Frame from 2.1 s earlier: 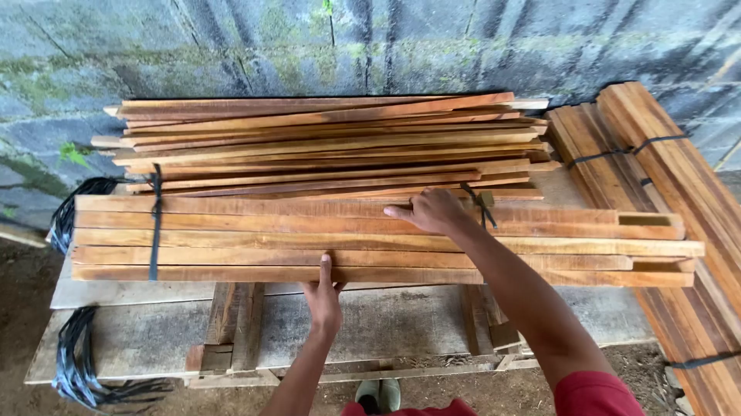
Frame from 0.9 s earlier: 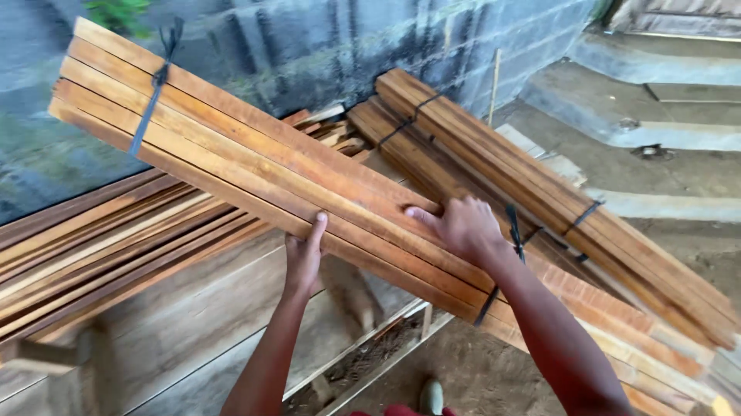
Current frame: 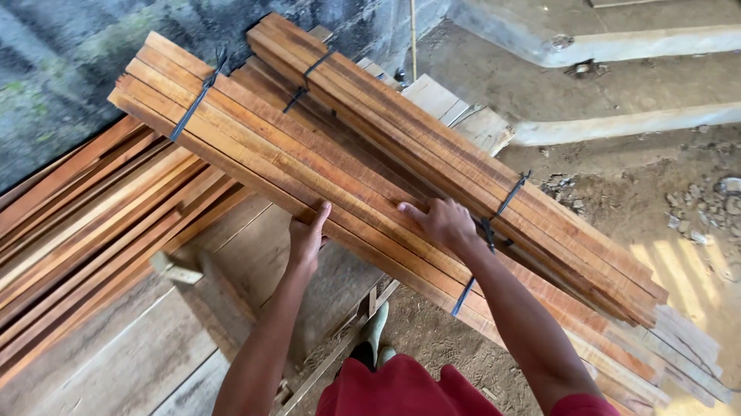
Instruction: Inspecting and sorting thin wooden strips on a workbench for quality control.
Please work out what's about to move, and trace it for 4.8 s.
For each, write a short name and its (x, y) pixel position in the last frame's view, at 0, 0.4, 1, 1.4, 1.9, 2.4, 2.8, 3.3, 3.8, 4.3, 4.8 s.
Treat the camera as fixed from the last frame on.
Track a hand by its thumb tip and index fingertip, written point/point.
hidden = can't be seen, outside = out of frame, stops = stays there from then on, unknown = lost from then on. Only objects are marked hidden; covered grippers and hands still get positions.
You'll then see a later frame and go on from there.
tied bundle of wooden strips: (365, 217) (375, 206) (372, 194) (373, 197) (380, 184) (383, 181) (381, 187) (385, 195) (393, 194) (396, 186) (391, 194)
left hand: (330, 201)/(306, 208) (340, 184)/(315, 200) (338, 179)/(318, 193) (336, 184)/(320, 198) (344, 194)/(315, 180) (350, 201)/(325, 187) (350, 202)/(325, 186) (352, 208)/(324, 192) (376, 216)/(352, 205) (375, 211)/(356, 176) (357, 223)/(360, 190)
right hand: (399, 209)/(423, 224) (404, 199)/(426, 219) (400, 191)/(422, 213) (395, 196)/(415, 215) (373, 233)/(386, 185) (392, 242)/(372, 201) (395, 247)/(372, 209) (389, 252)/(389, 199) (410, 263)/(393, 217) (397, 250)/(395, 205) (390, 246)/(386, 200)

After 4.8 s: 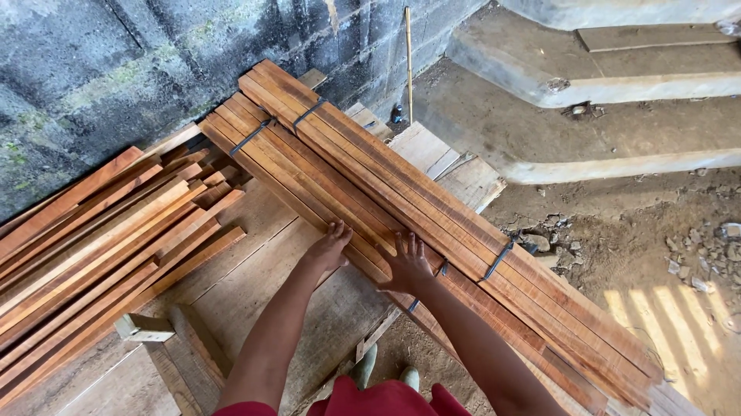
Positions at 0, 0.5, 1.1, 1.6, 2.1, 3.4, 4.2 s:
tied bundle of wooden strips: (380, 237) (374, 229) (394, 201) stops
left hand: (347, 264)/(351, 230) (344, 255)/(355, 226) (331, 279)/(337, 255) (275, 387)/(271, 347) outside outside outside
right hand: (377, 292)/(375, 243) (360, 268)/(360, 229) (349, 282)/(356, 250) (295, 365)/(303, 317) outside/(181, 390) (202, 389)/(202, 336) (229, 385)/(213, 336)

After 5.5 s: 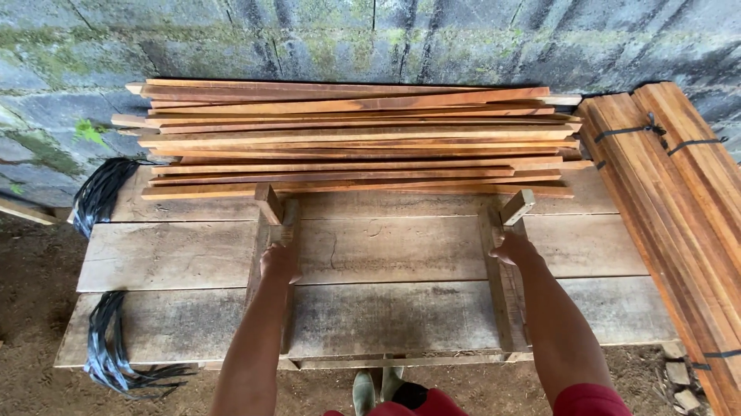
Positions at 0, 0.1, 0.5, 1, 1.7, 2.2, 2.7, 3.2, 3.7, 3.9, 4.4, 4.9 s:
thin reddish-brown wooden strip: (357, 165) (357, 165) (357, 165) (357, 165) (352, 168) (358, 175) (359, 170) (367, 157) (375, 178) (372, 184) (374, 213) (381, 238)
left hand: (298, 274)/(284, 250) (297, 265)/(284, 253) (318, 230)/(308, 221) (313, 193)/(312, 186) (308, 178)/(305, 162) (309, 186)/(305, 170) (303, 182)/(306, 151) (302, 162)/(307, 154) (291, 194)/(298, 180) (303, 200)/(303, 184) (328, 226)/(311, 206) (335, 250)/(323, 232)
right hand: (490, 254)/(501, 238) (488, 253)/(500, 239) (453, 225)/(461, 221) (434, 179)/(432, 167) (422, 171)/(426, 160) (425, 173)/(430, 162) (443, 173)/(441, 151) (468, 148)/(463, 136) (463, 179)/(470, 157) (461, 182)/(471, 165) (461, 217)/(473, 193) (465, 246)/(471, 222)

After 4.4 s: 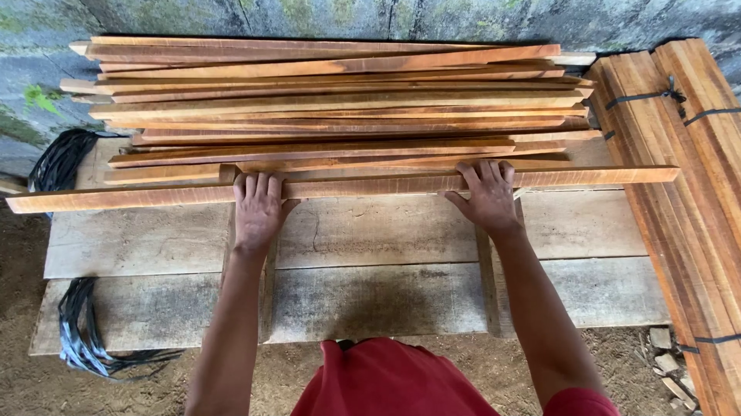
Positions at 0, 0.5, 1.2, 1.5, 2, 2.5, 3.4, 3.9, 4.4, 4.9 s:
thin reddish-brown wooden strip: (350, 187) (360, 213) (370, 205) (367, 207) (368, 209) (369, 212) (363, 270) (373, 292) stops
left hand: (300, 202)/(279, 181) (310, 227)/(295, 208) (316, 215)/(308, 200) (318, 218)/(310, 203) (326, 212)/(315, 205) (328, 214)/(315, 204) (320, 271)/(305, 268) (320, 295)/(307, 289) (369, 296)/(359, 292) (301, 301)/(285, 290)
right hand: (445, 191)/(460, 165) (450, 221)/(458, 195) (438, 213)/(440, 196) (436, 216)/(437, 200) (429, 211)/(438, 206) (428, 215)/(435, 202) (425, 273)/(443, 266) (433, 298)/(449, 290) (380, 309)/(388, 293) (460, 310)/(470, 292)

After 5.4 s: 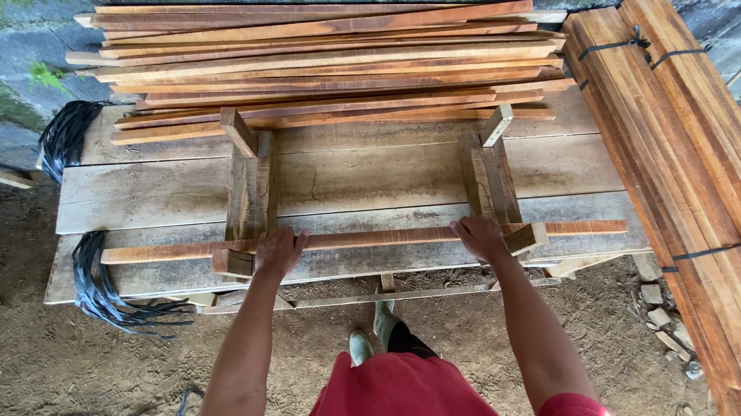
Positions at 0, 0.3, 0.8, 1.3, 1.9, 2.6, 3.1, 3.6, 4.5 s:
thin pale tan wooden strip: (330, 58) (330, 58) (330, 58) (330, 58) (330, 58) (330, 58) (336, 58) (341, 65) (346, 84)
left hand: (306, 234)/(290, 244) (309, 233)/(293, 246) (307, 228)/(299, 229) (294, 158)/(296, 147) (277, 127)/(273, 105) (280, 123)/(271, 107) (271, 84)/(265, 55) (264, 77)/(263, 70) (271, 104)/(266, 87)
right hand: (450, 225)/(461, 235) (454, 220)/(464, 235) (453, 212)/(462, 214) (455, 137)/(455, 129) (434, 107)/(431, 83) (415, 89)/(420, 80) (424, 65)/(428, 39) (438, 61)/(438, 45) (454, 87)/(455, 66)

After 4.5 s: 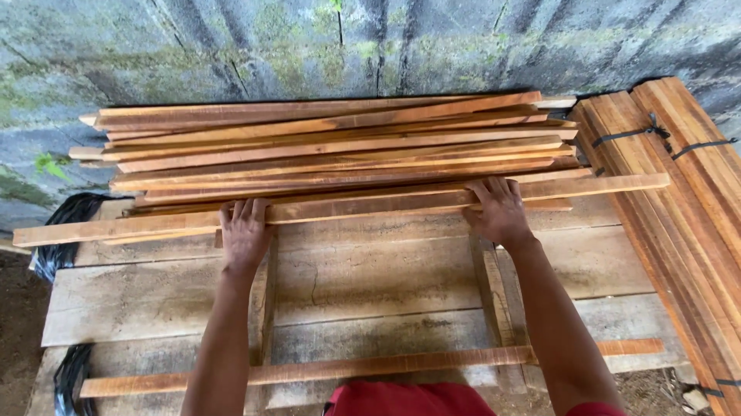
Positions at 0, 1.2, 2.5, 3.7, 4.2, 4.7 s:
thin pale tan wooden strip: (350, 207) (359, 292) (361, 344) (371, 357) (376, 344) (368, 351)
left hand: (272, 221)/(266, 208) (311, 303)/(301, 292) (307, 349)/(298, 351) (288, 379)/(286, 361) (291, 365)/(288, 338) (287, 374)/(291, 360)
right hand: (465, 208)/(467, 188) (443, 289)/(457, 282) (452, 340)/(472, 339) (480, 375)/(478, 349) (493, 352)/(489, 326) (489, 366)/(483, 346)

